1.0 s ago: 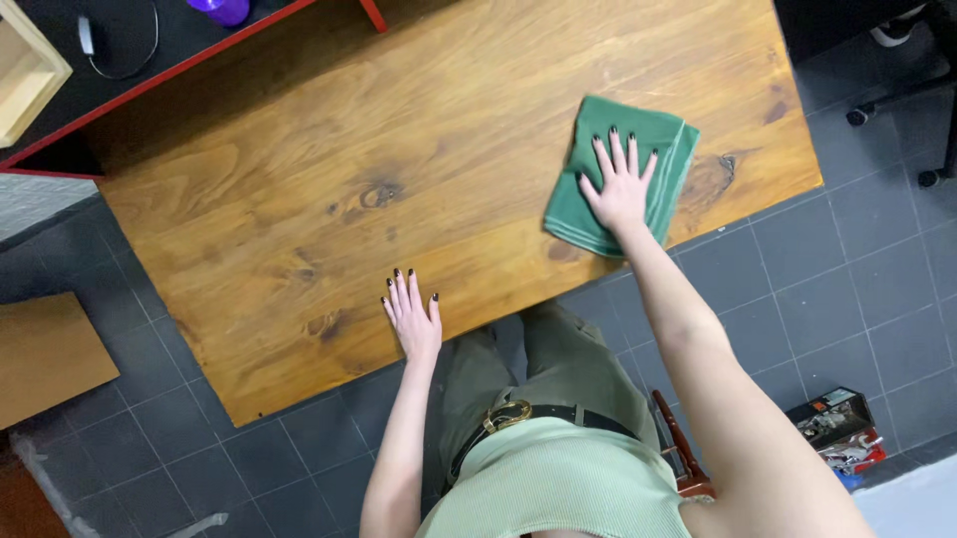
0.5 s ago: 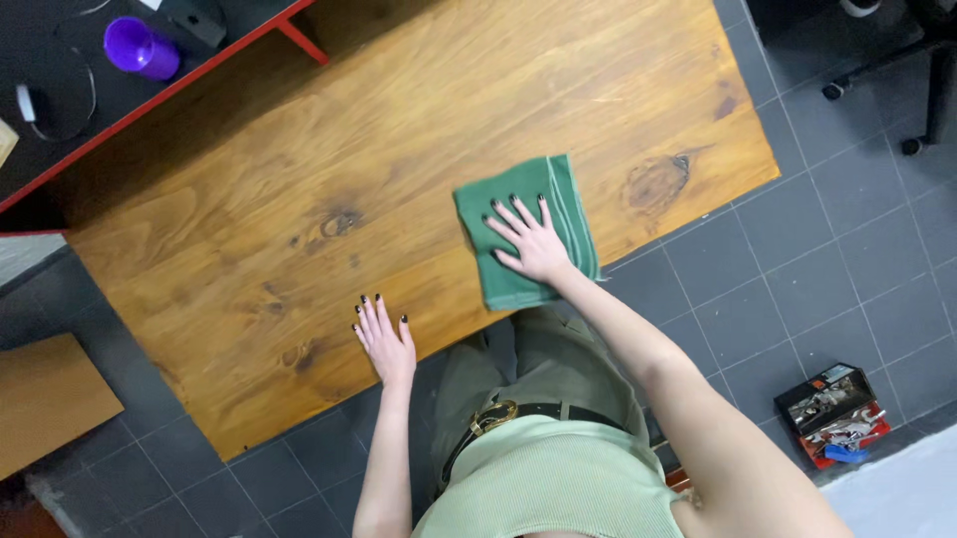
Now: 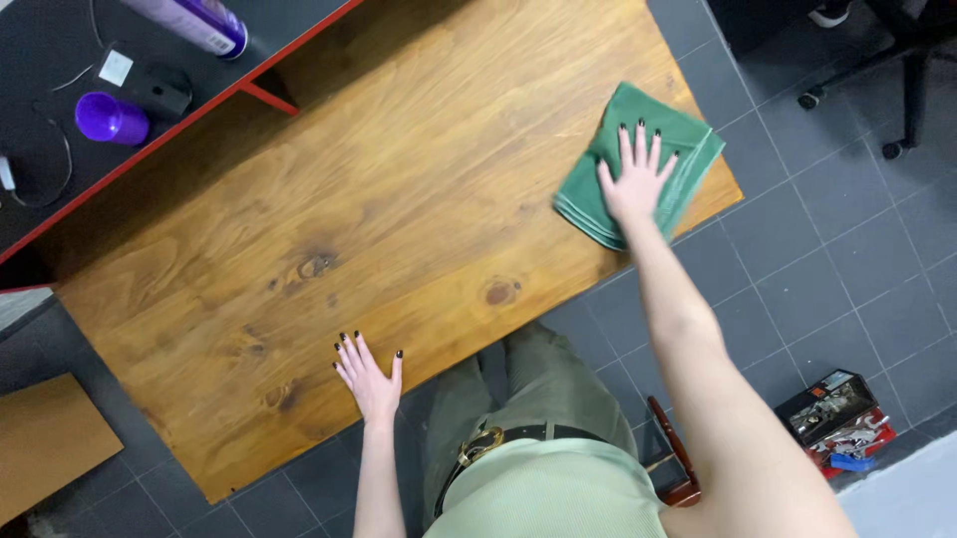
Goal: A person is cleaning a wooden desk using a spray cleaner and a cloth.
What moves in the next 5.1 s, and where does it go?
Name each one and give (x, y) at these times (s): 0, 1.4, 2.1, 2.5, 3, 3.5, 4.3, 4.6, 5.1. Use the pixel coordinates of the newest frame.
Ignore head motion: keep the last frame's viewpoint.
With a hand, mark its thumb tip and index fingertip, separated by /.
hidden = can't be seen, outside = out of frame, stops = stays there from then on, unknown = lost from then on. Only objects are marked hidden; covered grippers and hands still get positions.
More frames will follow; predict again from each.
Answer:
green folded cloth: (639, 166) (574, 179) (637, 87) (516, 145) (626, 133) (476, 88) (547, 158) (463, 115) (405, 265)
right hand: (600, 163)/(619, 128) (534, 182)/(540, 145) (619, 58)/(654, 31) (477, 158)/(475, 119) (586, 145)/(588, 104) (439, 103)/(437, 59) (520, 171)/(505, 143) (431, 130)/(425, 92) (383, 295)/(361, 269)

